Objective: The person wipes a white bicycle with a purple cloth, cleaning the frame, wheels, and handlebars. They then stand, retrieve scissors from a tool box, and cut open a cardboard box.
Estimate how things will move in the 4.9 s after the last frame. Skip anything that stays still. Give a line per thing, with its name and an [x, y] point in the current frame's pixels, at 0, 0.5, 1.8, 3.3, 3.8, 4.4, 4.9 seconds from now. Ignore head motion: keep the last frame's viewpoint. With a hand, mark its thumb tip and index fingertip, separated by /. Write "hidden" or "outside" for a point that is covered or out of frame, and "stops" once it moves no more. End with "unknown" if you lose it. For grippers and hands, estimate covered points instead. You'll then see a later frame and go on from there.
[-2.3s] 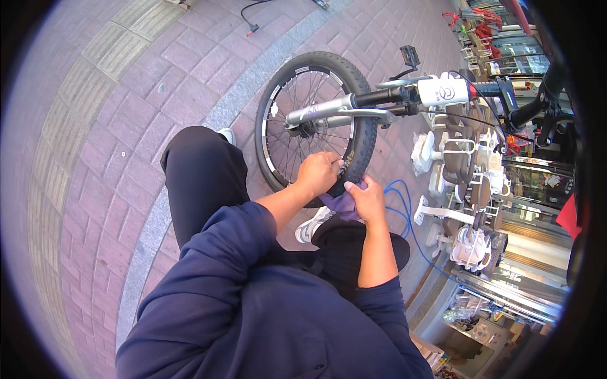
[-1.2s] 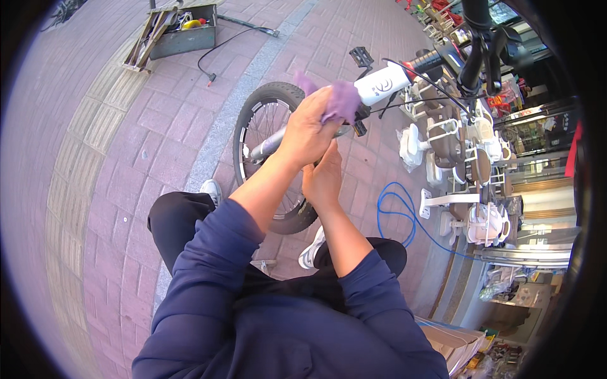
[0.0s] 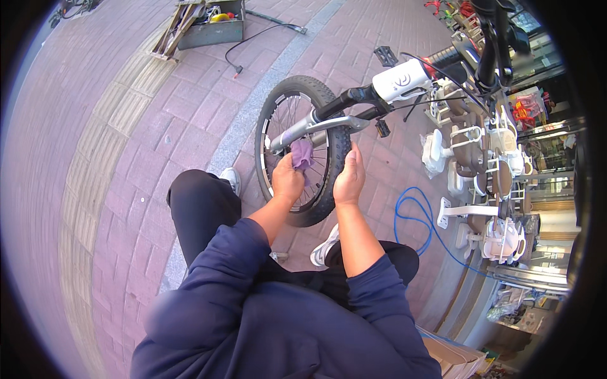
purple cloth: [302, 153] [285, 199] [293, 166] [284, 165] [271, 142] [302, 109] [287, 105]
left hand: [298, 168]/[300, 155] [281, 209]/[267, 195] [287, 174]/[285, 170] [272, 169]/[268, 175] [263, 142]/[266, 140] [292, 105]/[293, 100] [287, 104]/[283, 99]
right hand: [354, 153]/[351, 141] [345, 154]/[353, 144] [346, 164]/[353, 152] [334, 170]/[352, 153] [334, 172]/[354, 155] [339, 180]/[358, 161] [339, 184]/[358, 163]

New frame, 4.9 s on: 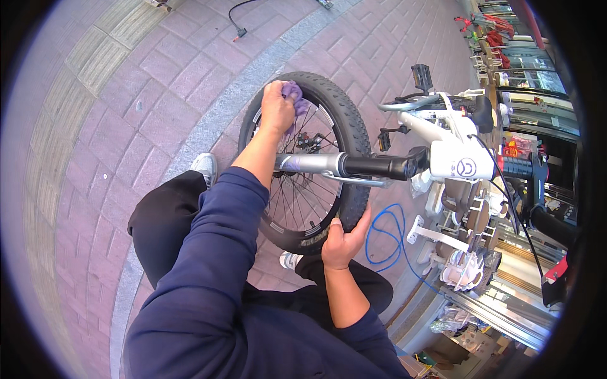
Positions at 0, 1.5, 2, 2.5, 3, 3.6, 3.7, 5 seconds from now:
purple cloth: [294, 97] [322, 169] [330, 186] [380, 172] [324, 168] [258, 153] [259, 154] [266, 163]
white bicycle: [438, 152] [419, 129] [424, 132] [416, 115] [420, 100] [431, 121] [433, 123] [412, 110]
left hand: [295, 96]/[291, 88] [317, 171]/[306, 165] [312, 182]/[318, 187] [310, 226]/[305, 187] [270, 130]/[275, 93] [307, 114]/[296, 102] [308, 114]/[296, 102] [298, 110]/[292, 101]
right hand: [338, 221]/[364, 200] [340, 188]/[353, 171] [322, 202]/[341, 181] [392, 179]/[391, 176] [336, 167]/[330, 167] [264, 138]/[257, 136] [277, 133]/[268, 130] [276, 159]/[272, 154]

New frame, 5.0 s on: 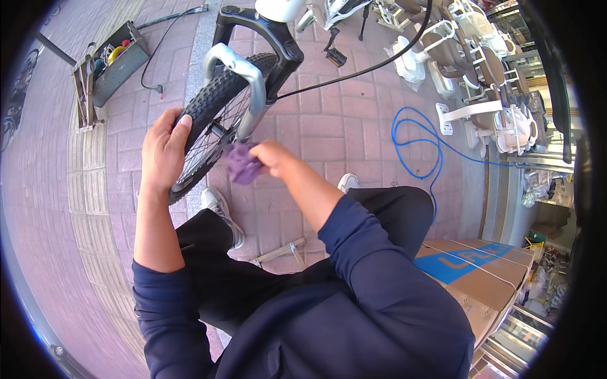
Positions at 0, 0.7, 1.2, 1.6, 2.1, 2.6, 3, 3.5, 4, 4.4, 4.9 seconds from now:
purple cloth: [243, 163] [304, 111] [221, 169] [190, 191] [200, 123] [537, 130] outside hidden hidden hidden hidden
white bicycle: [285, 24] [304, 8] [312, 9] [307, 9] [292, 3] outside outside outside [317, 1] [315, 4] outside
left hand: [187, 119]/[188, 114] [209, 108]/[203, 105] [215, 112]/[205, 107] [209, 113]/[204, 106] [177, 106]/[185, 112] [208, 133]/[183, 118] [219, 125]/[194, 116] [223, 134]/[198, 126] [229, 134]/[209, 124] [226, 135]/[205, 124] [224, 134]/[202, 124]
right hand: [247, 153]/[243, 152] [296, 102]/[296, 94] [216, 169]/[214, 168] [190, 180]/[183, 178] [210, 143]/[210, 119] [528, 143]/[537, 131] unknown

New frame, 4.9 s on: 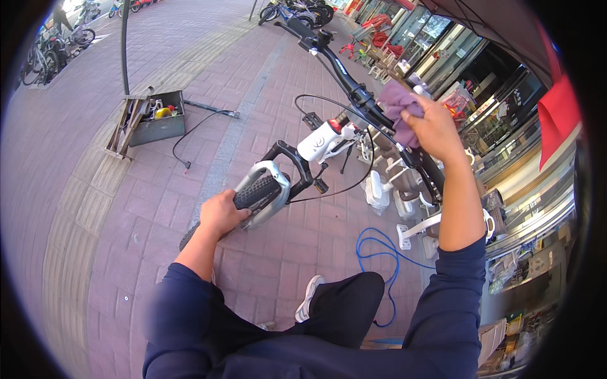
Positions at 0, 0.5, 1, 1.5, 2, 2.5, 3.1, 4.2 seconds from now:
purple cloth: [400, 110] [379, 152] [405, 133] [332, 77] [274, 97] [213, 124] [200, 143] [223, 175]
white bicycle: [322, 145] [311, 138] [302, 135] [335, 165] [309, 169] [156, 165] [189, 171] [186, 176]
left hand: [247, 213]/[233, 202] [236, 209]/[223, 196] [218, 198]/[209, 186] [180, 171]/[174, 159] [289, 217]/[275, 189] [174, 165]/[175, 153] [156, 157]/[163, 151] [131, 164]/[132, 165]
right hand: [405, 115]/[402, 103] [383, 164]/[382, 136] [406, 141]/[405, 139] [343, 116]/[332, 113] [175, 256]/[160, 199] [216, 116]/[227, 100] [203, 147]/[210, 139] [226, 178]/[228, 164]

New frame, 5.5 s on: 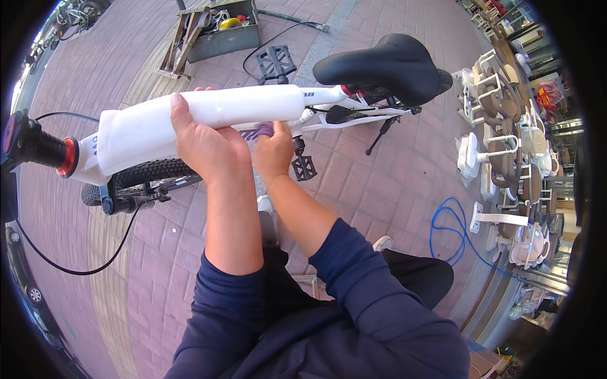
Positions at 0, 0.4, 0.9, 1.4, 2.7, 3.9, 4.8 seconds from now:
purple cloth: [264, 131] [309, 145] [303, 160] [325, 148] [322, 117] [399, 132] [476, 143]
white bicycle: [247, 111] [255, 109] [257, 108] [265, 105] [266, 98] [279, 100] [326, 119]
left hand: [173, 100]/[181, 98] [170, 98]/[177, 96] [172, 95]/[179, 93] [194, 84]/[194, 87] [195, 77]/[193, 80] [189, 81]/[194, 79] [253, 107]/[254, 80]
right hand: [265, 123]/[270, 111] [319, 142]/[324, 134] [304, 167]/[306, 162] [335, 142]/[334, 134] [332, 126]/[334, 117] [397, 134]/[391, 137] [471, 139]/[467, 124]

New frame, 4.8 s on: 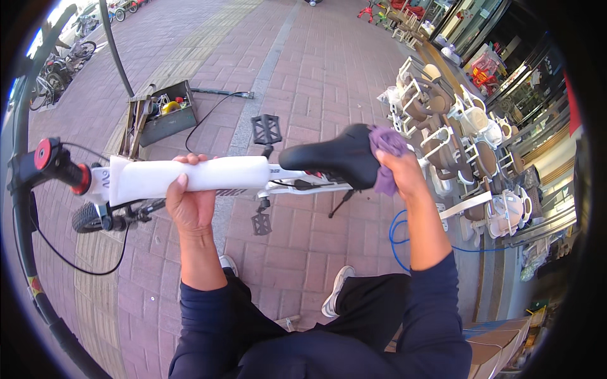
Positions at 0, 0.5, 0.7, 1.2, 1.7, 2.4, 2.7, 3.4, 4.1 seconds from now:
purple cloth: [387, 154] [432, 243] [431, 236] [446, 227] [433, 160] [386, 110] [369, 91] [366, 108] [362, 116]
white bicycle: [237, 178] [346, 158] [357, 150] [399, 146] [374, 109] [345, 66] [339, 60] stops
left hand: [184, 179]/[183, 160] [318, 107]/[323, 105] [337, 97]/[344, 101] [389, 86]/[390, 85] [269, 85]/[270, 84] [294, 221]/[291, 212] [296, 220]/[292, 212] [306, 225]/[302, 216] [301, 222]/[298, 213]
right hand: [379, 154]/[376, 142] [423, 243]/[428, 227] [425, 235]/[430, 220] [445, 221]/[445, 212] [431, 150]/[430, 149] [379, 118]/[391, 119] [367, 102]/[378, 103] [363, 91]/[365, 92] [366, 110]/[369, 112]

